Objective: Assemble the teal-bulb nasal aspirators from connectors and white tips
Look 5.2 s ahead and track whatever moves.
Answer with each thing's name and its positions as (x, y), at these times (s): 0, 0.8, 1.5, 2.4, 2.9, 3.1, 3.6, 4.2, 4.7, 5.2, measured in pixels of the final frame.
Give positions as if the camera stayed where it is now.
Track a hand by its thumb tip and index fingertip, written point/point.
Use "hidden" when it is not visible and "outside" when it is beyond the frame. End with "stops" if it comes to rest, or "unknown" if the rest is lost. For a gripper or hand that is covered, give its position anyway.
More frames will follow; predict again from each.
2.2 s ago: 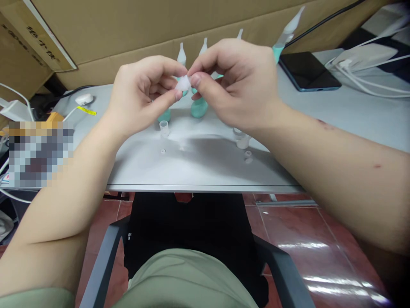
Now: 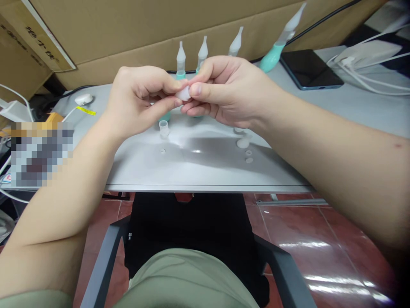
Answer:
white tapered aspirator tip: (184, 93) (185, 93) (183, 106) (168, 160) stops
clear plastic connector: (164, 129) (164, 129) (164, 129) (168, 127) (172, 117) (179, 105) (176, 91) (182, 94) stops
small translucent ring cap: (163, 151) (163, 151) (163, 151) hidden hidden (168, 150) (175, 129) (188, 88) stops
left hand: (176, 111)/(179, 94) (175, 103)/(184, 94) (188, 120)/(178, 108) (163, 132)/(177, 126) (170, 127)/(177, 123) (183, 113)/(188, 105) (176, 95)/(188, 78) (182, 95)/(188, 70) (180, 92)/(186, 71) (188, 90)/(183, 71)
right hand: (175, 91)/(195, 86) (175, 90)/(196, 87) (165, 107)/(192, 96) (172, 156)/(169, 162) unknown

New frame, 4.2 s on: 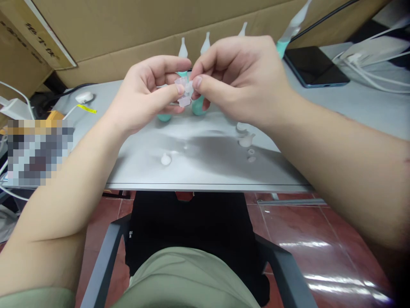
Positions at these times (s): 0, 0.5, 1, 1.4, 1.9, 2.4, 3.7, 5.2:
small translucent ring cap: (191, 86) (190, 85) (189, 86) (189, 84) (190, 86) (189, 88) (185, 91) (184, 94)
left hand: (184, 93)/(191, 67) (182, 90)/(189, 68) (190, 87)/(186, 68) (186, 88)/(187, 66) (187, 89)/(188, 66) (193, 85)/(184, 76) (184, 93)/(176, 85) (188, 95)/(176, 93)
right hand: (185, 92)/(195, 88) (188, 90)/(196, 84) (187, 88)/(191, 84) (182, 83)/(192, 81) (180, 82)/(194, 82) (177, 87)/(193, 84) (177, 93)/(192, 88) (172, 102)/(190, 93)

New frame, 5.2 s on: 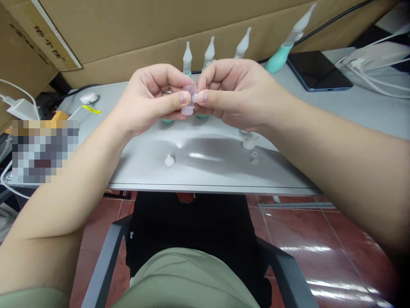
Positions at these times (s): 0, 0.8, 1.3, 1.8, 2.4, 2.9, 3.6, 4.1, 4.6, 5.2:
clear plastic connector: (188, 100) (192, 93) (192, 106) (194, 98) (194, 91) (194, 94) (192, 101) (192, 102) (190, 100) (179, 79)
small translucent ring cap: (195, 98) hidden hidden hidden hidden hidden hidden hidden hidden (183, 83)
teal rubber bulb: (168, 119) (168, 119) (171, 110) (176, 114) (180, 109) (179, 109) (179, 112) (179, 112) (178, 111) (170, 93)
left hand: (197, 98)/(184, 96) (202, 98)/(189, 49) (177, 124)/(175, 102) (184, 122)/(182, 113) (200, 117)/(185, 120) (207, 111)/(191, 119) (199, 117)/(190, 122) (195, 118)/(191, 122) (198, 113)/(193, 120) (186, 94)/(182, 96)
right hand: (183, 106)/(199, 96) (172, 98)/(191, 87) (174, 105)/(190, 102) (178, 97)/(195, 92) (186, 90)/(196, 88) (179, 94)/(197, 94) (185, 100)/(193, 101) (183, 109)/(195, 103) (179, 109)/(191, 105) (185, 108)/(181, 95)

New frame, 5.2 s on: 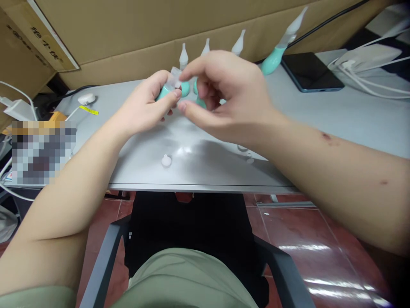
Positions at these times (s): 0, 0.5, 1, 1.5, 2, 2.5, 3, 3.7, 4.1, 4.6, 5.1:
white tapered aspirator tip: (167, 160) (168, 161) (208, 73) (203, 87) (199, 84) (197, 90) (197, 95) (196, 97) (199, 94) (199, 80) (197, 92)
clear plastic connector: (173, 80) (179, 90) (191, 103) (189, 100) (184, 98) (185, 100) (184, 103) (184, 106) (187, 103) (185, 93) (185, 102)
small translucent ring cap: (177, 85) (182, 93) (189, 108) (184, 102) (180, 98) (180, 100) (180, 103) (181, 105) (185, 103) (184, 93) (188, 105)
teal rubber bulb: (164, 95) (169, 111) (174, 123) (171, 123) (168, 120) (168, 125) (166, 128) (168, 129) (172, 128) (169, 106) (167, 116)
left hand: (180, 96)/(176, 98) (190, 98)/(175, 102) (202, 115)/(188, 114) (189, 109)/(188, 113) (202, 103)/(179, 111) (200, 108)/(183, 117) (211, 112)/(180, 125) (209, 114)/(185, 121) (216, 109)/(187, 120) (217, 101)/(186, 111) (207, 116)/(192, 110)
right hand: (179, 109)/(174, 96) (174, 159)/(175, 171) (189, 88)/(205, 70) (192, 103)/(199, 85) (184, 99)/(191, 84) (184, 102)/(190, 89) (187, 103)/(190, 93) (183, 107)/(188, 98) (188, 101)/(188, 96) (189, 86)/(189, 83) (192, 95)/(190, 90)

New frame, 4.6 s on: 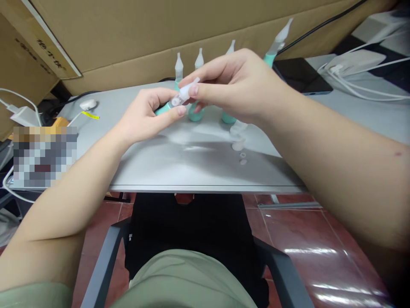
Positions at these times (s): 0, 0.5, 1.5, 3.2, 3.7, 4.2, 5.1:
white tapered aspirator tip: (188, 90) (188, 100) (156, 91) (161, 91) stops
clear plastic connector: (177, 101) (176, 108) (155, 104) (163, 100) stops
small translucent ring cap: (176, 101) (179, 111) (156, 104) (160, 103) (160, 103) (160, 103) hidden
teal rubber bulb: (163, 112) (162, 121) (156, 117) (163, 112) (163, 112) (163, 112) hidden
white tapered aspirator tip: (238, 145) (238, 145) (238, 145) (238, 145) (238, 145) (222, 139) (193, 127)
left hand: (202, 107)/(179, 116) (194, 120)/(184, 115) (164, 108)/(154, 100) (176, 143)/(180, 142) (173, 145)/(177, 143) (177, 142)/(182, 140) (199, 124)/(190, 124)
right hand: (180, 94)/(180, 92) (184, 102)/(180, 98) (220, 80)/(215, 78) unknown

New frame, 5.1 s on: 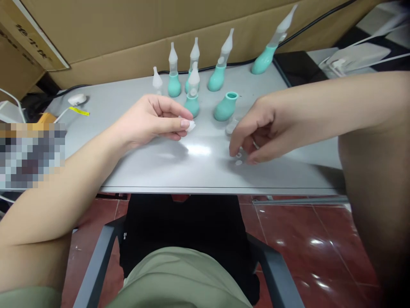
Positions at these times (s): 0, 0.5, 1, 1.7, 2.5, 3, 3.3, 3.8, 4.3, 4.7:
white tapered aspirator tip: (190, 126) (189, 123) (191, 121) (191, 117) (192, 117) (193, 121) (193, 121) (195, 122) (195, 123) (194, 115)
small translucent valve: (238, 163) (234, 161) (202, 118) (198, 113) (198, 115) (199, 120) hidden hidden hidden hidden
left hand: (197, 122)/(186, 122) (198, 124)/(188, 118) (199, 126)/(194, 116) (199, 127)/(191, 110) (201, 128)/(189, 111) (203, 132)/(187, 116) (203, 130)/(188, 114) (204, 133)/(191, 117) (204, 134)/(192, 118) (205, 126)/(190, 112)
right hand: (247, 157)/(234, 153) (200, 135)/(206, 131) (191, 121)/(204, 117) (201, 113)/(190, 110) (184, 120)/(194, 114) (183, 127)/(199, 119) (182, 127)/(201, 121) (183, 130)/(203, 120) (182, 129)/(205, 122) (182, 122)/(203, 116)

